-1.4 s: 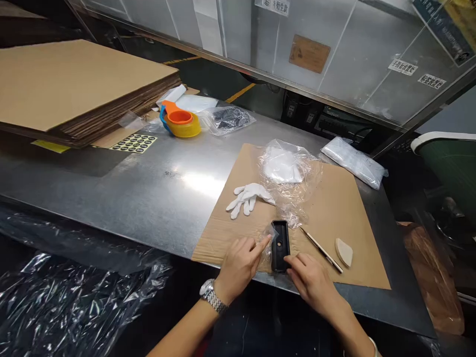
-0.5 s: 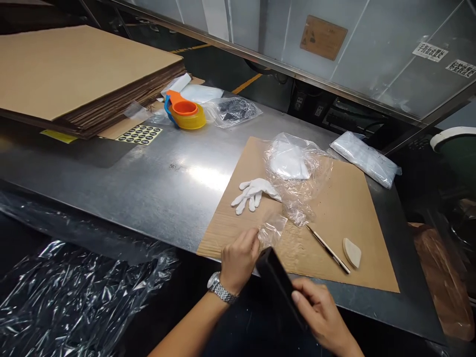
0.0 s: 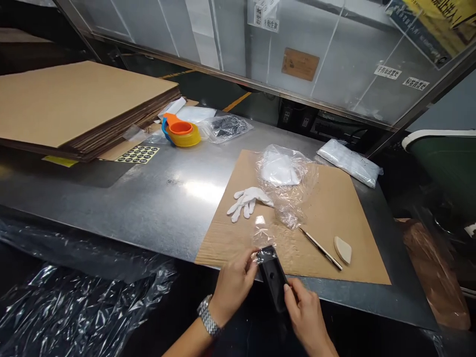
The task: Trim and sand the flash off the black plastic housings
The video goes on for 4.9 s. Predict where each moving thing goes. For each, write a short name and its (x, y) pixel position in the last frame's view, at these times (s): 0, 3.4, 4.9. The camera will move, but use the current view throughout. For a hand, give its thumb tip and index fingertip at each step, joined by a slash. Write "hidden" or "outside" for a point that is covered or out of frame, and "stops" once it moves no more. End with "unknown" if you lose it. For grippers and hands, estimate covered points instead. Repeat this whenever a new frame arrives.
black plastic housing: hidden (318, 252) (277, 312)
beige wedge-shaped sanding block: (343, 249) (343, 249) (320, 335)
left hand: (255, 258)/(260, 250) (320, 241)/(307, 227) (263, 264)/(281, 256)
right hand: (284, 286)/(280, 295) (343, 262)/(335, 246) (330, 349)/(316, 313)

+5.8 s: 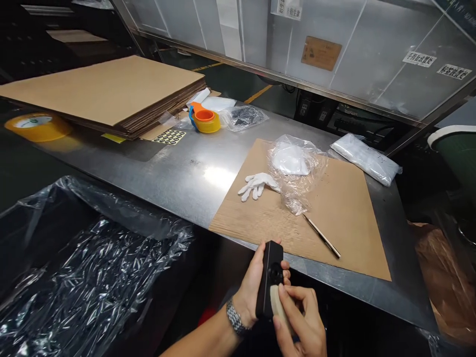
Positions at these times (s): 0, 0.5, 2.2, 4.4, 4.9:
black plastic housing: (271, 280) (275, 272) (272, 273) (242, 256) (238, 257)
beige wedge-shaped sanding block: (280, 309) (324, 264) (341, 239) stops
slim trimming knife: (322, 236) (322, 236) (313, 234) hidden hidden
left hand: (268, 240)/(282, 244) (284, 254)/(280, 250) (264, 238)/(271, 234) (219, 240)/(231, 224) (207, 255)/(220, 231)
right hand: (279, 321)/(278, 292) (324, 267)/(329, 248) (309, 234)/(310, 234) unknown

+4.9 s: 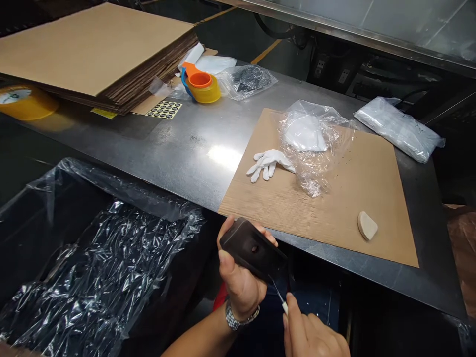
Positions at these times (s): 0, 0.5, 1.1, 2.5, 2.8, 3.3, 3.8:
black plastic housing: (255, 252) (258, 254) (268, 254) (270, 255) (270, 256) (272, 256) (274, 257)
slim trimming knife: hidden (286, 306) (306, 301) (307, 302) (307, 300) (308, 296) (305, 295)
left hand: (218, 252)/(232, 220) (225, 252)/(234, 222) (245, 225)/(253, 210) (248, 228)/(257, 210) (251, 229)/(259, 211) (257, 226)/(264, 211) (260, 233)/(266, 213)

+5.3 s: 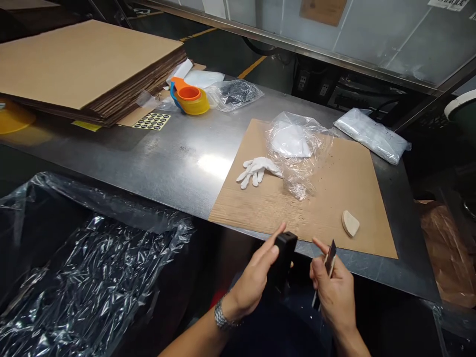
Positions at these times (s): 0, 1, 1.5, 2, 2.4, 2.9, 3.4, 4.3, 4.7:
black plastic housing: (283, 262) (278, 264) (267, 293) (269, 298) stops
slim trimming knife: (324, 275) (306, 302) (302, 282) (301, 280) (297, 277) (297, 274) (297, 274) (295, 279) (294, 279)
left hand: (276, 245)/(281, 225) (257, 249)/(259, 229) (280, 265)/(276, 244) (278, 265)/(274, 248) (279, 266)/(276, 252) stops
right hand: (309, 258)/(309, 244) (310, 282)/(290, 278) (300, 288)/(287, 279) (300, 283)/(291, 277) (298, 278)/(299, 296) (297, 270)/(309, 294) (295, 269)/(307, 293) (293, 274)/(307, 299) (292, 275)/(304, 298)

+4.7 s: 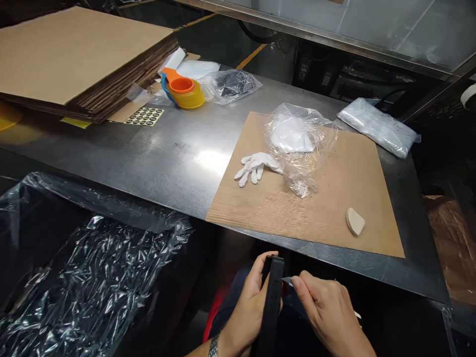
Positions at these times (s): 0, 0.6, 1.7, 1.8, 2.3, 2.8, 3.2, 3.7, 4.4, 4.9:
black plastic housing: (271, 305) (270, 303) (267, 300) (267, 300) (265, 298) (264, 298) (264, 299) (262, 271) (285, 285) (281, 290)
slim trimming knife: (296, 284) (299, 279) (295, 287) (295, 287) (294, 284) (293, 283) (292, 284) (292, 282) (327, 291) (324, 293)
left hand: (281, 271)/(278, 254) (281, 269)/(277, 252) (272, 266)/(267, 251) (273, 266)/(268, 251) (268, 263)/(263, 250) (266, 265)/(261, 248) (271, 266)/(267, 251) (255, 264)/(240, 247) (257, 291)/(278, 278) (259, 301)/(277, 280)
right hand: (294, 280)/(308, 304) (299, 275)/(305, 299) (276, 263)/(281, 279) (276, 263)/(281, 279) (274, 264)/(278, 276) (273, 265)/(277, 276) (272, 266)/(276, 279) (265, 297)/(270, 265) (317, 285)/(295, 269) (321, 281)/(293, 268)

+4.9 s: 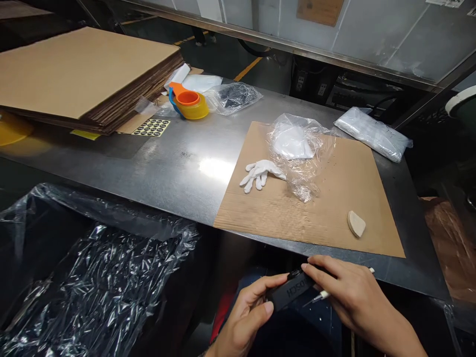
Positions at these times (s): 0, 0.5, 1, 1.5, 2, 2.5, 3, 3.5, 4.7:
black plastic housing: (292, 290) (289, 286) (289, 283) (291, 286) (294, 289) (274, 273) (271, 299) (271, 302) (269, 306)
slim trimming knife: (332, 291) (331, 290) (327, 299) (329, 295) (331, 293) (304, 305) (301, 286) stops
left hand: (273, 300)/(287, 280) (273, 296)/(281, 278) (279, 287)/(283, 287) (273, 294)/(286, 285) (271, 293)/(287, 281) (252, 263)/(262, 255) (264, 256)/(277, 270) (266, 259)/(280, 277) (265, 260)/(280, 274)
right hand: (329, 279)/(302, 268) (327, 280)/(302, 268) (321, 286)/(300, 273) (328, 283)/(303, 271) (329, 288)/(302, 270) (292, 296)/(283, 274) (300, 286)/(293, 291) stops

